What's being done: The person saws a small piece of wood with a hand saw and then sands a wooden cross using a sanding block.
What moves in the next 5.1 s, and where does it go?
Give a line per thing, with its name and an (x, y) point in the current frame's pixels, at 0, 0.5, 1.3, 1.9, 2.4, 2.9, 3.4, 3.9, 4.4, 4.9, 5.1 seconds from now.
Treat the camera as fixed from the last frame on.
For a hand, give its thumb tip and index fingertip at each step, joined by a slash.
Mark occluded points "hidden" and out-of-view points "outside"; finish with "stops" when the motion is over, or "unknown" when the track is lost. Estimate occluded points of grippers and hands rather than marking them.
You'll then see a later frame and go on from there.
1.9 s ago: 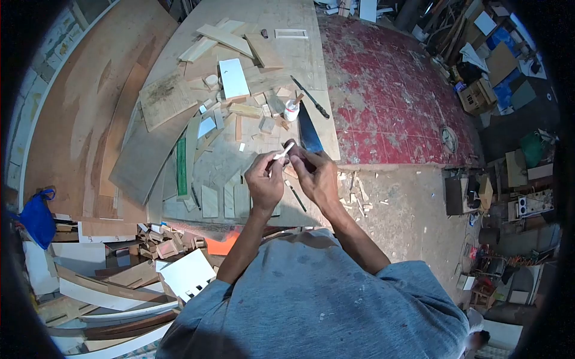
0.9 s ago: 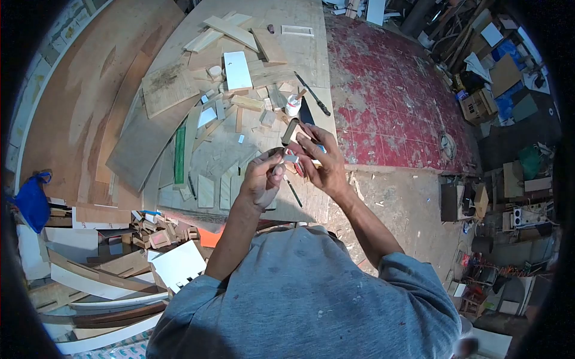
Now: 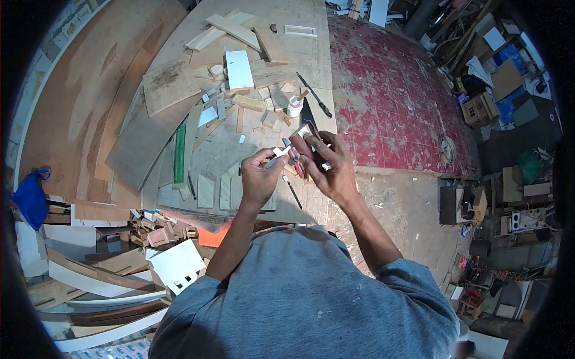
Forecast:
sanding block with reddish sandpaper: (304, 144) (296, 147) (321, 133) (302, 146) (302, 147) (303, 149) (306, 145) (289, 140) (318, 132) (293, 142) (289, 142)
left hand: (285, 159)/(284, 154) (279, 154)/(277, 151) (281, 154)/(279, 151) (289, 157)/(288, 141) (283, 157)/(284, 151) (280, 159)/(282, 152) (280, 158)/(280, 161) (279, 155)/(280, 150) (276, 149)/(280, 158) (275, 143)/(288, 150) (269, 142)/(284, 147)
right hand: (305, 159)/(310, 136) (295, 161)/(297, 140) (313, 143)/(318, 125) (304, 162)/(305, 143) (300, 161)/(306, 139) (304, 158)/(306, 140) (305, 159)/(309, 134) (288, 157)/(291, 133) (314, 141)/(318, 122) (296, 161)/(294, 139) (295, 163)/(293, 141)

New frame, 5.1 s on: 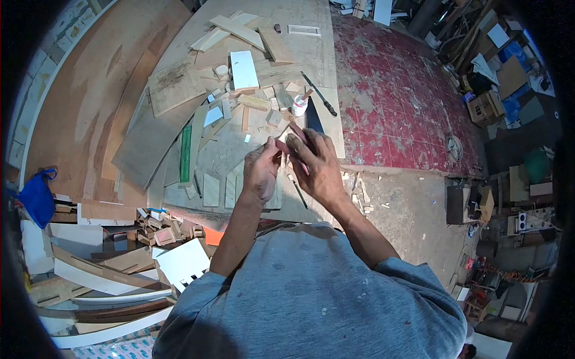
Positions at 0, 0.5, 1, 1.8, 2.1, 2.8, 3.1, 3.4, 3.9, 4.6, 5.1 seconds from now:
small wooden cross: (283, 151) (285, 147) (278, 142) (296, 151) (297, 150) (289, 145) (289, 148) (284, 146) (290, 152) (290, 155) (288, 151)
sanding block with reddish sandpaper: (291, 139) (303, 154) (297, 177) (307, 162) (305, 158) (309, 156) (305, 156) (329, 135) (305, 133) (306, 132) (308, 157)
left hand: (272, 140)/(286, 144) (270, 141)/(285, 138) (269, 140)/(282, 136) (293, 155)/(292, 149) (292, 153)/(291, 148) (284, 150)/(283, 145) (286, 150)/(284, 145) (283, 147)/(282, 141) (284, 155)/(291, 143) (282, 158)/(291, 148) (289, 155)/(292, 152)
right hand: (298, 160)/(294, 138) (305, 170)/(307, 150) (299, 191)/(297, 172) (306, 159)/(303, 163) (306, 155)/(302, 162) (307, 150)/(302, 149) (307, 147)/(301, 149) (331, 133)/(328, 130) (312, 150)/(308, 132) (314, 151)/(308, 134) (314, 170)/(307, 148)

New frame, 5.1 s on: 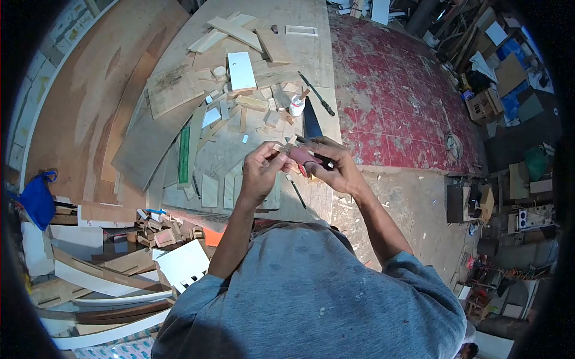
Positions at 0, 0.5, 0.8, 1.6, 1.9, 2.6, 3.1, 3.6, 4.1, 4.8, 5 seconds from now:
small wooden cross: (284, 150) (283, 157) (283, 157) (281, 158) (279, 156) (292, 166) (291, 161) (271, 158) (271, 164) (253, 166) (244, 169)
sanding block with reddish sandpaper: (304, 156) (315, 150) (316, 138) (312, 153) (312, 167) (307, 149) (310, 170) (329, 174) (302, 169) (290, 169) (295, 160)
left hand: (285, 154)/(288, 151) (280, 154)/(287, 156) (275, 153)/(285, 156) (281, 157)/(286, 154) (276, 157)/(279, 154) (286, 165)/(291, 166) (286, 164)/(291, 162) (269, 161)/(274, 158) (268, 176)/(268, 153) (254, 175)/(254, 162) (247, 176)/(245, 164)
right hand: (310, 168)/(302, 147) (319, 170)/(315, 144) (317, 153)/(317, 136) (316, 165)/(310, 146) (315, 178)/(308, 160) (307, 167)/(309, 150) (315, 185)/(308, 162) (332, 187)/(324, 169) (305, 176)/(302, 155) (283, 177)/(284, 156) (289, 160)/(291, 150)

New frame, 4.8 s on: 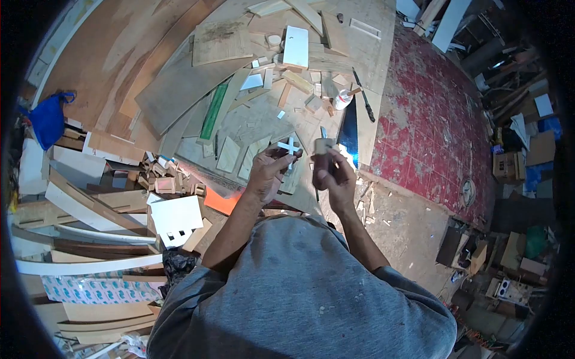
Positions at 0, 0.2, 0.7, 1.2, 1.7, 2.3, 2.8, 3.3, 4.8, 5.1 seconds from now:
small wooden cross: (290, 148) (279, 148) (250, 163) (285, 166) (287, 159) (294, 163) (317, 178) (325, 182) (306, 167) (314, 166)
sanding block with reddish sandpaper: (323, 162) (326, 153) (304, 131) stops
left hand: (288, 157)/(292, 144) (280, 156)/(282, 143) (250, 161)/(249, 158) (281, 164)/(283, 161) (274, 161)/(273, 158) (292, 160)/(293, 164) (316, 179)/(315, 179) (321, 188)/(322, 183) (302, 167)/(302, 160) (313, 168)/(313, 160)
right hand: (318, 170)/(325, 149) (324, 152)/(328, 144) (301, 130)/(307, 124) (294, 168)/(294, 163) (295, 160)/(298, 160) (301, 166)/(302, 164) (322, 178)/(319, 174) (331, 181)/(328, 178) (309, 175)/(309, 173) (316, 176)/(316, 174)

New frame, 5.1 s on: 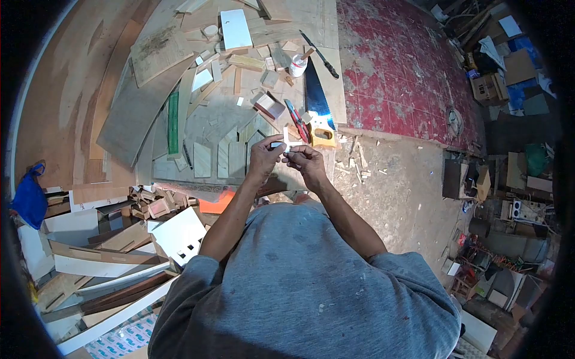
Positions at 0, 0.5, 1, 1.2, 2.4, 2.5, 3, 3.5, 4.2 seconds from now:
small wooden cross: (287, 144) (268, 147) (224, 179) (223, 178) (286, 111) (290, 107) (306, 100) stops
sanding block with reddish sandpaper: (268, 105) (268, 105) (268, 103) (264, 104) (304, 135) (307, 132) (320, 129) (314, 126) (324, 125)
left hand: (286, 146)/(284, 138) (269, 148)/(266, 144) (225, 181)/(223, 178) (224, 180)/(222, 177) (288, 116)/(284, 107) (294, 113)/(290, 103) (304, 105)/(304, 96) (299, 103)/(298, 93) (300, 103)/(297, 94)
right hand: (291, 153)/(291, 151) (313, 156)/(315, 152) (276, 110)/(278, 102) (257, 109)/(263, 98) (303, 123)/(299, 113) (308, 121)/(302, 112) (322, 117)/(318, 108) (314, 113)/(310, 105) (326, 110)/(321, 106)

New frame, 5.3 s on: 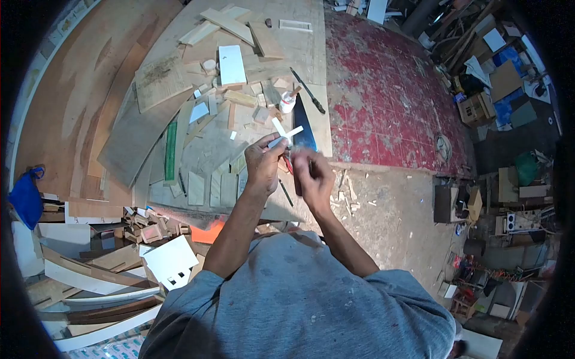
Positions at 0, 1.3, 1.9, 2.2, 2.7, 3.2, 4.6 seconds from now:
small wooden cross: (286, 136) (304, 157) (303, 161) (307, 163) (311, 153) (312, 156) (243, 190)
sanding block with reddish sandpaper: (300, 169) (323, 152) (329, 157) (326, 159) (341, 153) (329, 147) (319, 186)
left hand: (286, 141)/(284, 135) (304, 152)/(306, 150) (298, 157)/(306, 154) (303, 156)/(311, 156) (310, 154)/(315, 150) (305, 153)/(309, 158) (242, 189)/(243, 187)
right hand: (299, 160)/(298, 154) (325, 152)/(332, 138) (323, 170)/(329, 155) (323, 172)/(328, 154) (338, 161)/(348, 142) (326, 162)/(332, 145) (312, 178)/(320, 171)

